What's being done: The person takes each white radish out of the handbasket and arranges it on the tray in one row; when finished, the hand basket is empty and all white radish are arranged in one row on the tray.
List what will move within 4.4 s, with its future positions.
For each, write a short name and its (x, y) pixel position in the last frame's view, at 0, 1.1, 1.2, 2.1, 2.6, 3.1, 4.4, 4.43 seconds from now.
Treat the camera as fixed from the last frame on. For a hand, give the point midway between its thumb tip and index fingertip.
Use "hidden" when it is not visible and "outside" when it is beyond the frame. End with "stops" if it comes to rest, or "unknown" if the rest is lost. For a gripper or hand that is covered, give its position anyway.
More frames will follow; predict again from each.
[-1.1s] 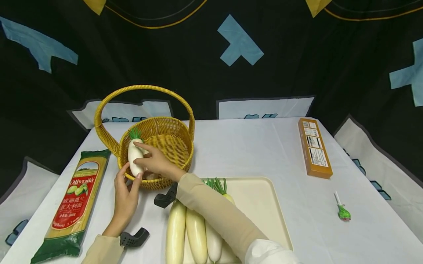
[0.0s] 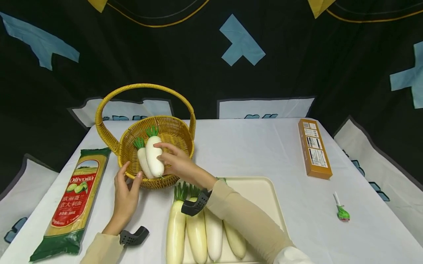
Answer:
white radish with green leaves: (155, 155) (250, 212) (251, 216) (248, 220) (249, 220) (250, 208) stops
right hand: (152, 151) (247, 212) (247, 215) (243, 219) (247, 215) (237, 201) (146, 149) (145, 149)

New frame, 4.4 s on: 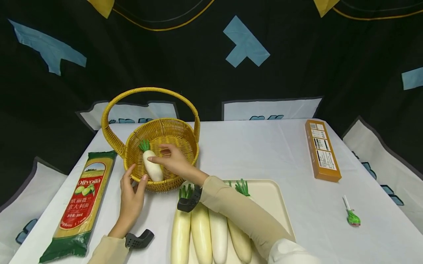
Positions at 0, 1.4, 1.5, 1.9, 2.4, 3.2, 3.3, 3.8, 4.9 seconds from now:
white radish with green leaves: (153, 164) (152, 163) (152, 162) (152, 164) (152, 158) (200, 158) (217, 163) (267, 198) (272, 224)
right hand: (150, 152) (150, 163) (149, 163) (145, 166) (146, 157) (197, 159) (213, 164) (260, 202) (263, 234)

